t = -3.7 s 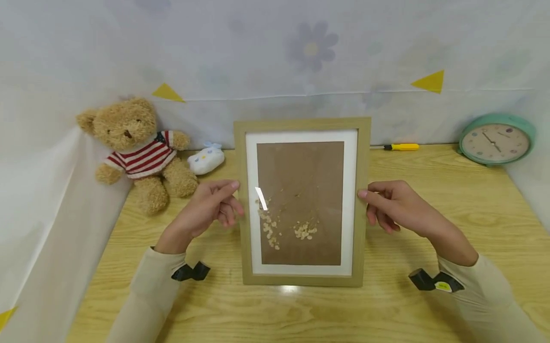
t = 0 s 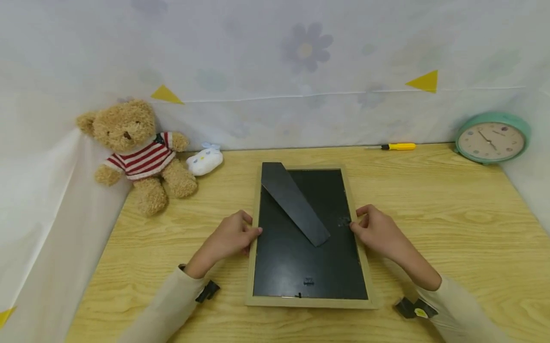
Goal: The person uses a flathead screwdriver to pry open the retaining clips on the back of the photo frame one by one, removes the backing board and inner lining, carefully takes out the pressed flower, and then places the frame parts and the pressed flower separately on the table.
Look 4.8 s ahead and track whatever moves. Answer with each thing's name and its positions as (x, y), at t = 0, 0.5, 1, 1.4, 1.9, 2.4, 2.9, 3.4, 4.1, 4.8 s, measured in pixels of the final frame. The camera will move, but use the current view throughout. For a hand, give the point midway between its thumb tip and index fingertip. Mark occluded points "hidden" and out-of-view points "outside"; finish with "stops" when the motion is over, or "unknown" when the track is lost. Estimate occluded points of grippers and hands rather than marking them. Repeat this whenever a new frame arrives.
yellow-handled screwdriver: (393, 147) (393, 147) (393, 147) (393, 147) (390, 147) (388, 147) (380, 150) (322, 169) (290, 191) (285, 193)
left hand: (261, 227) (260, 228) (260, 228) (257, 197) (264, 192) stops
right hand: (356, 219) (355, 217) (355, 215) (383, 175) (399, 149) (395, 150) (385, 154) (331, 172) (296, 193) (291, 198)

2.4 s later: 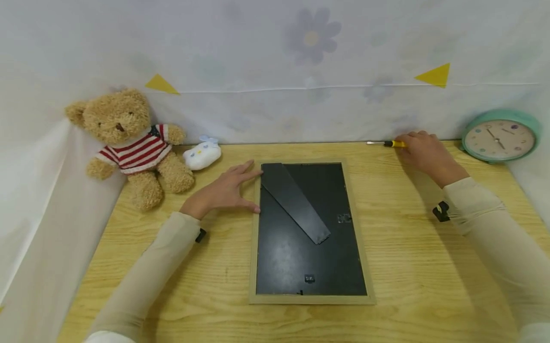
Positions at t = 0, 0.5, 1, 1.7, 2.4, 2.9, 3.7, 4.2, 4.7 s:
yellow-handled screwdriver: (394, 144) (386, 147) (326, 167) (291, 189) (286, 192) (287, 191) (286, 187) (277, 180) (264, 179)
right hand: (401, 147) (390, 151) (334, 170) (297, 191) (292, 196) (292, 195) (290, 191) (281, 183) (266, 177)

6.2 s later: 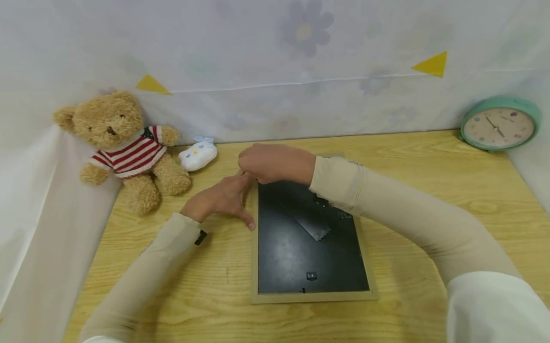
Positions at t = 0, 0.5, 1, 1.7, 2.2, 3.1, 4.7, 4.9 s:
yellow-handled screwdriver: hidden hidden (263, 174) (265, 175) (270, 160) (264, 166) (262, 183) (270, 175)
right hand: (258, 175) (249, 176) (266, 176) (268, 176) (272, 166) (267, 171) (266, 184) (267, 176)

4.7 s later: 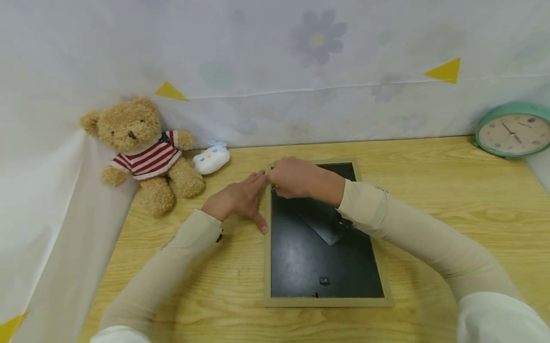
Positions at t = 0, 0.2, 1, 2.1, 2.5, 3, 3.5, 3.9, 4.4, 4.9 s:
wooden photo frame: (321, 226) (321, 226) (321, 226) (325, 234) (327, 237) (332, 229) (351, 213) (351, 209) stops
yellow-handled screwdriver: (274, 186) (282, 179) (318, 143) (340, 189) (338, 189) (329, 179) (317, 178) (317, 177) (321, 197) (318, 199)
left hand: (272, 200) (272, 198) (284, 168) (281, 177) (276, 186) (273, 202) (286, 212) (290, 214) (289, 209) (289, 210)
right hand: (278, 188) (279, 179) (316, 148) (344, 193) (339, 192) (330, 182) (316, 180) (314, 181) (320, 201) (315, 204)

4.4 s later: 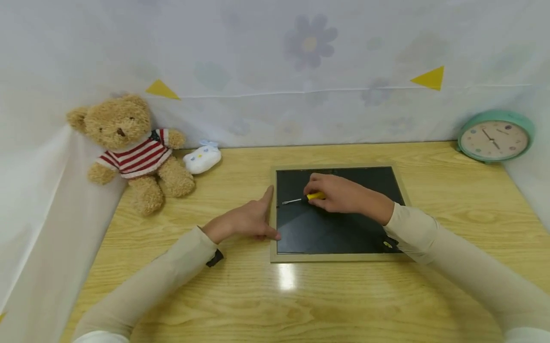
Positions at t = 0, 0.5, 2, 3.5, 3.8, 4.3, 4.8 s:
yellow-handled screwdriver: (310, 197) (307, 200) hidden hidden hidden (313, 172) (334, 215)
left hand: (279, 209) (279, 210) (281, 211) (286, 219) (282, 210) (279, 207) (278, 176)
right hand: (309, 201) (305, 204) (284, 202) (264, 199) (275, 192) (314, 178) (328, 222)

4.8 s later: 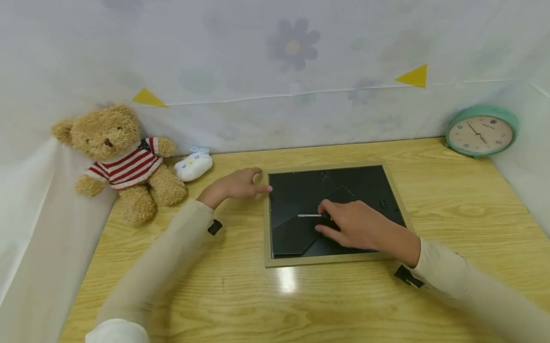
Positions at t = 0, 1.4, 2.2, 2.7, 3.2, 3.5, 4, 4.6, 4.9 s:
wooden photo frame: (332, 211) (321, 207) (316, 215) (312, 212) stops
yellow-handled screwdriver: (327, 216) (345, 244) (364, 236) (362, 218) (316, 221) (288, 246) (280, 250) (274, 249) (270, 247)
left hand: (270, 179) (252, 194) (245, 245) (246, 255) (257, 234) stops
right hand: (321, 223) (345, 254) (364, 243) (362, 226) (317, 227) (293, 249) (284, 255) (282, 252) (280, 245)

